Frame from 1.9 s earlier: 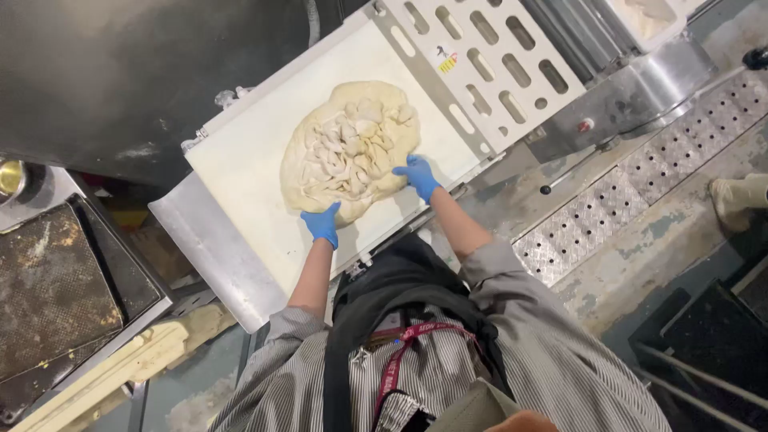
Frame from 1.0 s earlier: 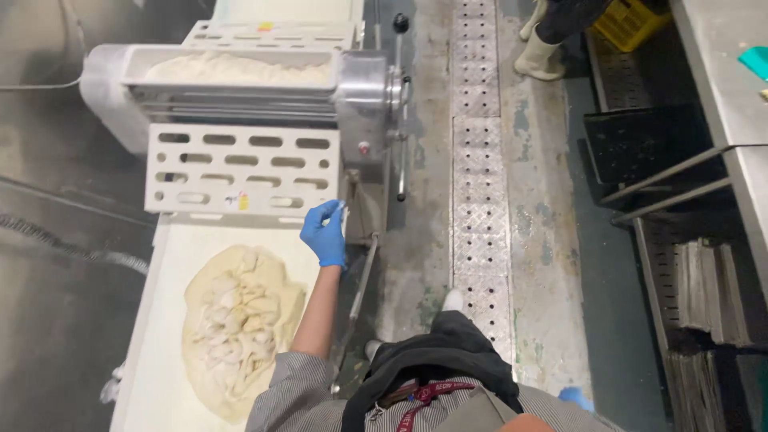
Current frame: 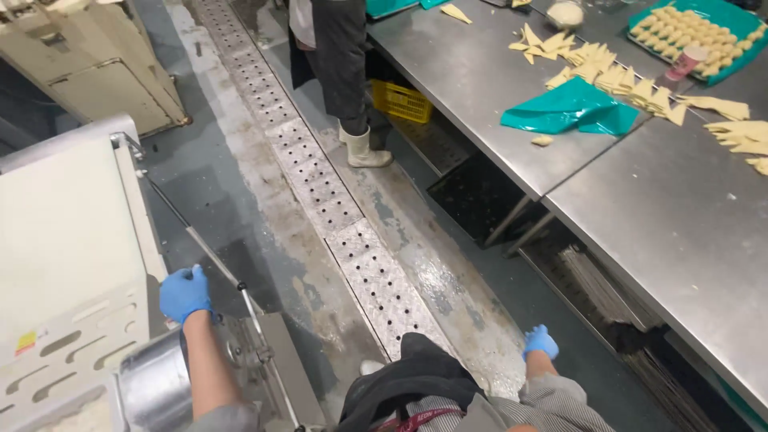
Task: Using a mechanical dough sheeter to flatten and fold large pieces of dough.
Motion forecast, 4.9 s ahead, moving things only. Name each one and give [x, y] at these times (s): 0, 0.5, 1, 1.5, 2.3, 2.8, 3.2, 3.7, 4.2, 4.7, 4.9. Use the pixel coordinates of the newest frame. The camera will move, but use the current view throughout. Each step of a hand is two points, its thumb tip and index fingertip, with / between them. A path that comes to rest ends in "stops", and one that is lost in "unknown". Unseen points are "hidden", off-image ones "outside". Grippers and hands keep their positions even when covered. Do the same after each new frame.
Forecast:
thickness lever with large black knob: [188, 278] [202, 260] [215, 391] [217, 371] [217, 371] [217, 371] [217, 371] [217, 371] [218, 361] [169, 348] [156, 347]
metal direction control bar with black ball ends: [264, 354] [264, 354] [211, 300] [212, 302] [217, 300] [221, 305] [217, 300] [214, 299] [218, 298] [198, 283] [198, 281]
left hand: [194, 271]/[190, 280] [202, 248]/[209, 262] [198, 384]/[221, 379] outside outside outside outside outside [206, 364]/[224, 351] [172, 352]/[184, 339] [176, 321]/[144, 331]
right hand: [544, 337]/[532, 320] [410, 209]/[408, 208] [251, 240]/[230, 240] [252, 248]/[233, 241] [253, 264]/[239, 245] [258, 256]/[239, 238] [259, 253]/[238, 237] [256, 252]/[235, 236] [256, 248]/[237, 232] [244, 233]/[242, 226] [241, 231]/[240, 226]

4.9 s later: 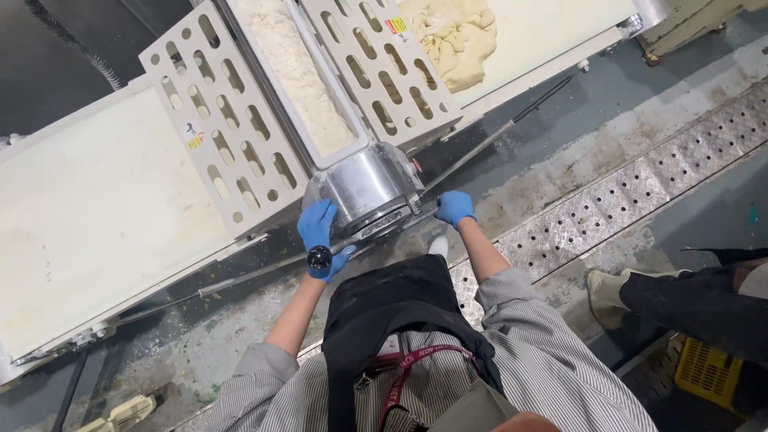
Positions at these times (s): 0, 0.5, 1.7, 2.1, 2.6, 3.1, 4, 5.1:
thickness lever with large black knob: [319, 258] [325, 259] [320, 256] [324, 257] [322, 254] [332, 244] [357, 235] [355, 249]
left hand: [345, 246]/[329, 208] [354, 232]/[365, 205] [351, 230]/[365, 204] [351, 234]/[363, 205] [350, 228]/[361, 203] [355, 225]/[363, 198] [371, 219]/[375, 188] [368, 230]/[384, 196]
right hand: [436, 212]/[440, 208] [437, 209]/[439, 205] [437, 217]/[434, 211] [419, 236]/[426, 202] [425, 228]/[426, 205] [431, 225]/[431, 224] [428, 227]/[430, 220] [435, 225]/[433, 214]

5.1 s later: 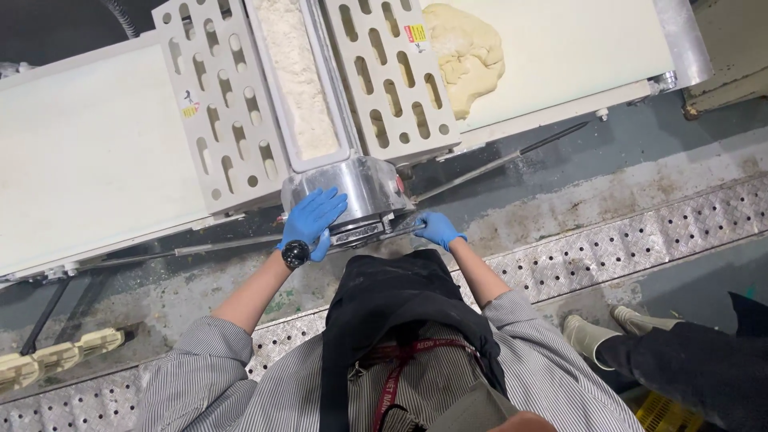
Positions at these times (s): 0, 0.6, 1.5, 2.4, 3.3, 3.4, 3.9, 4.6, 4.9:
thickness lever with large black knob: [295, 253] [295, 253] [302, 246] [313, 248] [297, 247] [295, 240] [300, 229] [320, 225] [322, 226]
metal direction control bar with black ball ends: [366, 240] [361, 242] [364, 240] [370, 226] [339, 244] [339, 240] [340, 237] [349, 234] [350, 236]
left hand: [323, 232]/[344, 201] [322, 235]/[343, 204] [330, 231]/[350, 203] [342, 230]/[359, 197] [333, 221]/[358, 203] [330, 221]/[357, 201] [327, 221]/[359, 191] [344, 222]/[359, 195] [339, 217]/[359, 192]
right hand: [413, 233]/[414, 221] [410, 229]/[417, 224] [413, 246]/[409, 223] [351, 90]/[344, 56] [409, 232]/[403, 213] [407, 231]/[403, 210] [395, 221]/[397, 211] [410, 213]/[412, 211] [405, 220]/[412, 214]

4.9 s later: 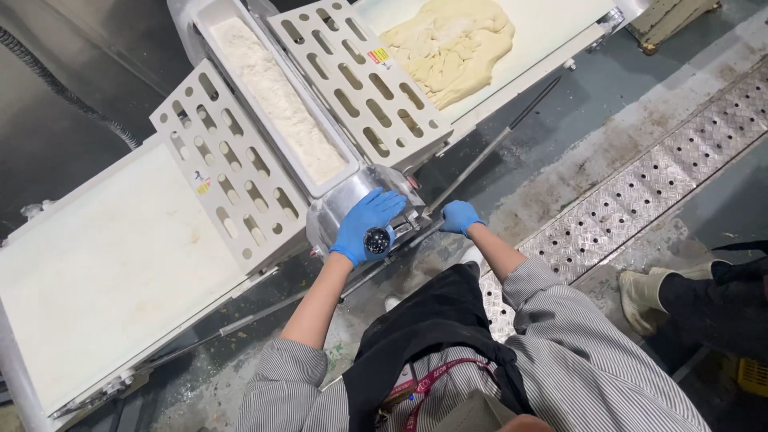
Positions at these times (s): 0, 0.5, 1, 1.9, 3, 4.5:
thickness lever with large black knob: [377, 240] [382, 232] [386, 224] [391, 219] [402, 222] [403, 221]
metal direction control bar with black ball ends: [394, 256] [403, 241] [400, 240] [408, 235] [411, 239] [411, 245]
left hand: [390, 227]/[405, 200] [399, 220]/[405, 197] [403, 220]/[413, 199] [403, 208]/[418, 188] [418, 215]/[424, 189] [423, 213]/[429, 191]
right hand: [443, 229]/[448, 222] [441, 222]/[446, 217] [443, 220]/[448, 215] [448, 215]/[452, 212] [435, 226]/[435, 206] [436, 230]/[437, 204]

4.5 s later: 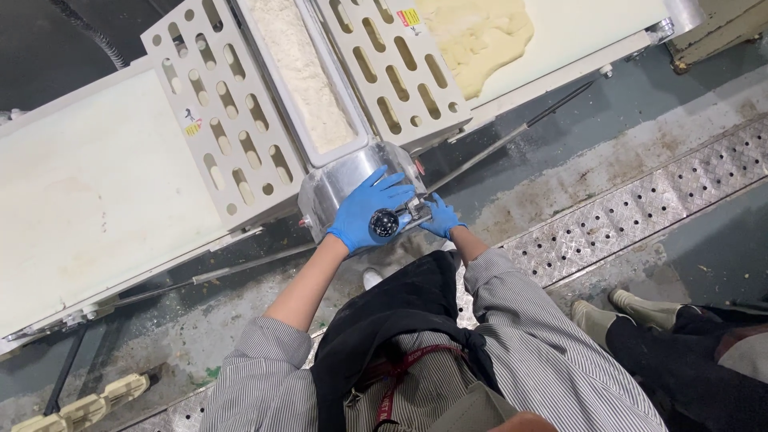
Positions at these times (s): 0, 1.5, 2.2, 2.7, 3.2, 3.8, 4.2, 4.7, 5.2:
thickness lever with large black knob: [384, 223] [391, 200] [388, 207] [390, 205] [390, 208] [389, 205] [399, 207] stops
metal direction control bar with black ball ends: [390, 239] [393, 227] [400, 225] [396, 227] [395, 231] [394, 226] [370, 241] stops
left hand: [406, 218]/[415, 194] [395, 203]/[404, 187] [391, 211]/[398, 196] [394, 208]/[400, 194] [394, 207]/[399, 194] [398, 207]/[401, 188] [402, 212]/[408, 187] [397, 216]/[408, 189] [402, 208]/[406, 193]
right hand: [417, 226]/[421, 199] [436, 196]/[433, 202] [442, 194]/[438, 200] [442, 197]/[437, 199] [435, 203]/[432, 199] [432, 215]/[428, 208] [412, 223]/[421, 206] [414, 220]/[420, 201] [412, 222]/[421, 197]

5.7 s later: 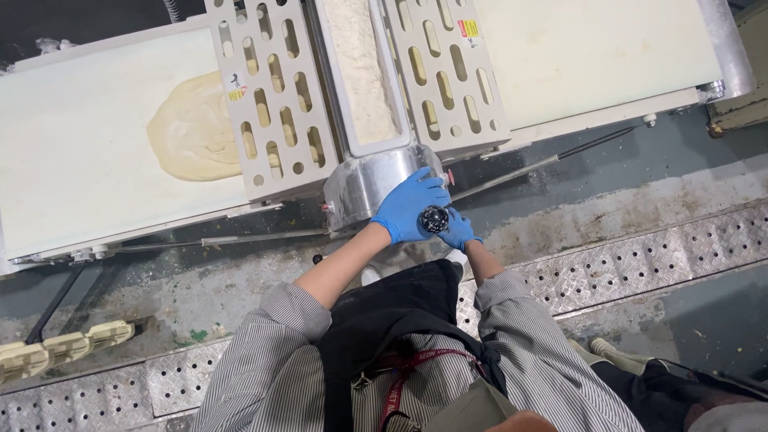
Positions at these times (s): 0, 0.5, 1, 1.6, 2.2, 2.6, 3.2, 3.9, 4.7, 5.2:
metal direction control bar with black ball ends: [389, 244] [389, 244] [389, 247] [389, 245] [414, 238] stops
right hand: [432, 232]/[440, 210] [432, 232]/[439, 212] [432, 234]/[447, 208] [434, 231]/[444, 215] [452, 232]/[458, 226] [449, 230]/[457, 226] [450, 231]/[457, 226] [448, 229]/[459, 218] [448, 228]/[455, 222] [453, 226]/[454, 222]

